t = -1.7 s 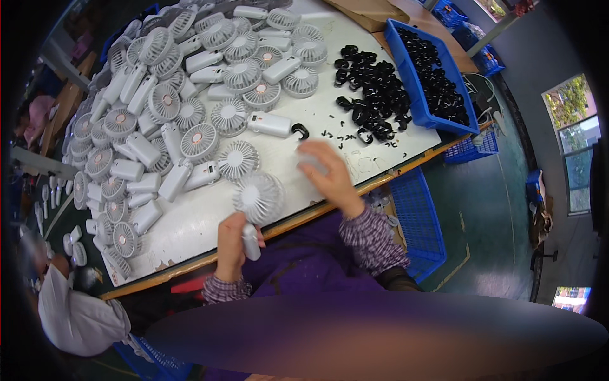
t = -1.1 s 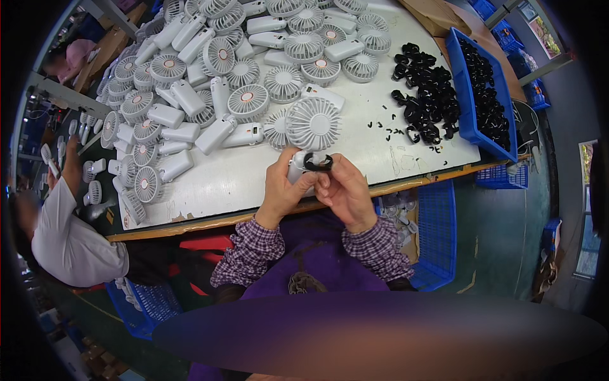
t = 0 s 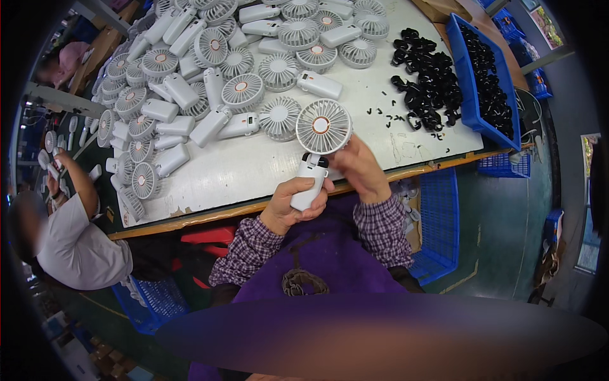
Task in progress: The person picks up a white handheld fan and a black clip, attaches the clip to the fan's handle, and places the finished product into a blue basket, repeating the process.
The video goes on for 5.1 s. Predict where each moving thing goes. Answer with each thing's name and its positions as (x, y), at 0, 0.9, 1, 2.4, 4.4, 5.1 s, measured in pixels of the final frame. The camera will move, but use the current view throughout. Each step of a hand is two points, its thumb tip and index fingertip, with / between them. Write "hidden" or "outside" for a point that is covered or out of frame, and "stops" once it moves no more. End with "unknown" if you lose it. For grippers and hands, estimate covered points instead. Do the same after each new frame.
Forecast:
white handheld fan: (319, 145) (412, 227) (394, 211) hidden hidden hidden
white handheld fan: (230, 106) (242, 98) (228, 99) (300, 135) hidden hidden
left hand: (308, 177)/(329, 189) (232, 117)/(216, 104) (221, 115)/(209, 109) (303, 158)/(305, 150) (120, 212)/(126, 213) (124, 194)/(129, 183)
right hand: (335, 153)/(326, 124) (407, 225)/(406, 225) (396, 209)/(393, 212) (396, 128)/(397, 128) (407, 229)/(412, 217) (395, 205)/(393, 195)

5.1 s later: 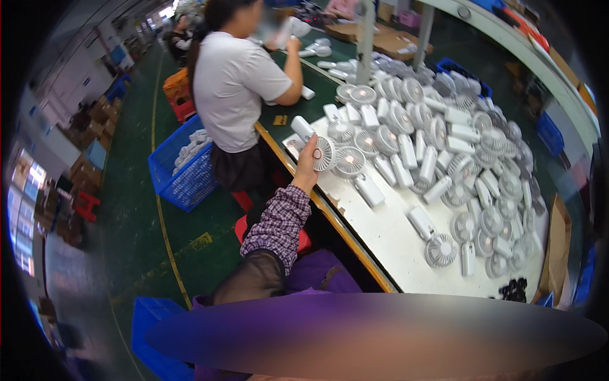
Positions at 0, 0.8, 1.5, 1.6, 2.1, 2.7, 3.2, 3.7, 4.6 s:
white handheld fan: (316, 146) (350, 185) (444, 298) (442, 298) (433, 279) (425, 302) (432, 277) (433, 268) (451, 267)
black plastic clip: hidden hidden hidden hidden hidden hidden hidden (495, 286) (422, 276)
white handheld fan: (357, 174) (401, 201) (407, 203) stops
left hand: (314, 135)/(322, 136) (347, 174)/(354, 175) (400, 293)/(412, 278) (403, 295)/(421, 275) (405, 286)/(404, 302) (400, 290)/(387, 297) (408, 270)/(405, 280) (407, 264)/(406, 271) (424, 284)/(418, 277)
right hand: (395, 357)/(402, 350) (394, 238)/(402, 227) (450, 316)/(460, 303) (449, 316)/(457, 304) (443, 274)/(445, 262) (436, 295)/(434, 289) (489, 293)/(490, 292) (494, 290)/(495, 289) (427, 296)/(425, 297)

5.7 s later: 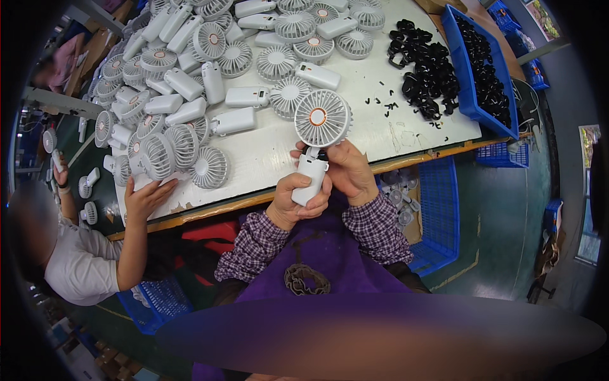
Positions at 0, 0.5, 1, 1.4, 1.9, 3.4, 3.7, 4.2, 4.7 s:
white handheld fan: (318, 139) (364, 159) hidden hidden hidden hidden hidden hidden hidden
black plastic clip: (321, 155) (355, 176) hidden hidden hidden hidden hidden hidden hidden
white handheld fan: (155, 160) (155, 160) (155, 160) (149, 190) (153, 212) (300, 158) (296, 153) (296, 130) (307, 132)
black plastic clip: hidden hidden hidden hidden hidden (423, 104) (422, 98) (415, 106) (306, 156)
left hand: (304, 179)/(327, 189) (347, 201)/(354, 206) (182, 211)/(181, 211) (147, 208)/(135, 192) (172, 226)/(156, 213) (288, 179)/(289, 174) (285, 179)/(288, 173) (293, 157)/(296, 147) (315, 160)/(304, 159)
right hand: (330, 148)/(311, 129) (371, 191)/(346, 160) (408, 209)/(403, 212) (401, 180)/(397, 180) (387, 181)/(383, 185) (425, 113)/(428, 102) (427, 110)/(426, 99) (416, 118)/(418, 117) (325, 166)/(323, 168)

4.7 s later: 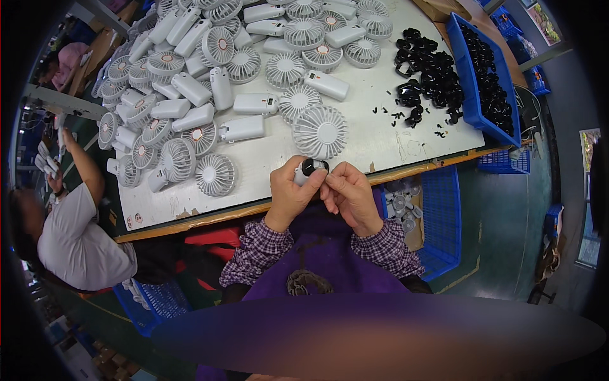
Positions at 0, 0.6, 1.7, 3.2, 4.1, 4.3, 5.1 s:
white handheld fan: (317, 143) (331, 153) hidden hidden hidden hidden hidden
black plastic clip: (314, 166) (327, 167) hidden hidden hidden hidden hidden
white handheld fan: (173, 164) (173, 164) (181, 160) (304, 169) (303, 169) (302, 169) (334, 138)
left hand: (323, 170)/(312, 168) (315, 158)/(344, 184) (174, 181)/(160, 162) (295, 179)/(299, 181) (294, 179)/(299, 180) (296, 180)/(301, 180) (333, 173)/(327, 165)
right hand: (333, 176)/(330, 179) (335, 130)/(335, 111) (420, 220)/(422, 217) (420, 125)/(417, 119) (416, 104)/(420, 102) (428, 100)/(429, 99) (368, 170)/(366, 174)

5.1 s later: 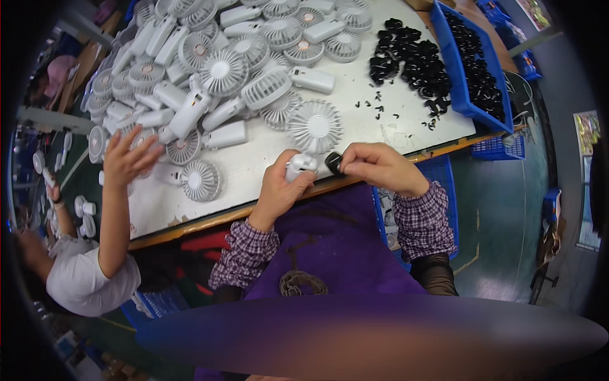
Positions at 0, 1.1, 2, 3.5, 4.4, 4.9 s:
white handheld fan: (311, 138) (315, 157) (389, 221) hidden hidden hidden
black plastic clip: (334, 163) (312, 171) hidden hidden hidden hidden
white handheld fan: (192, 178) (192, 178) (192, 178) (313, 192) (272, 156) (294, 143)
black plastic clip: hidden hidden hidden hidden (415, 104) (295, 169)
left hand: (313, 173)/(307, 165) (304, 177)/(326, 189) (254, 239)/(260, 242) (319, 207)/(311, 197) (278, 182)/(282, 173) (301, 173)/(290, 167)
right hand: (347, 167)/(346, 172) (331, 128)/(326, 111) (384, 235)/(391, 225) (320, 174)/(321, 166) (414, 114)/(413, 110) (316, 167)/(309, 174)

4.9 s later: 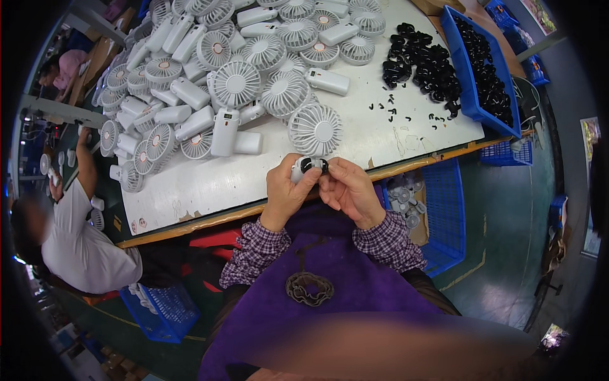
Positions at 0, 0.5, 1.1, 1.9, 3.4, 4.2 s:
white handheld fan: (313, 140) (320, 154) (337, 149) (428, 207) hidden hidden
black plastic clip: (314, 165) (303, 162) (335, 163) hidden hidden hidden
white handheld fan: (231, 102) (231, 102) (231, 102) (231, 102) (332, 162) (340, 156)
black plastic clip: hidden hidden hidden hidden (451, 109) (332, 185)
left hand: (319, 169)/(308, 163) (296, 150)/(316, 170) (325, 182)/(343, 195) (249, 146)/(241, 139) (314, 178)/(315, 177) (335, 201)/(324, 177)
right hand: (334, 164)/(327, 171) (348, 155)/(343, 139) (349, 159)/(328, 142) (434, 208)/(425, 203) (454, 123)/(454, 112) (347, 193)/(349, 194)

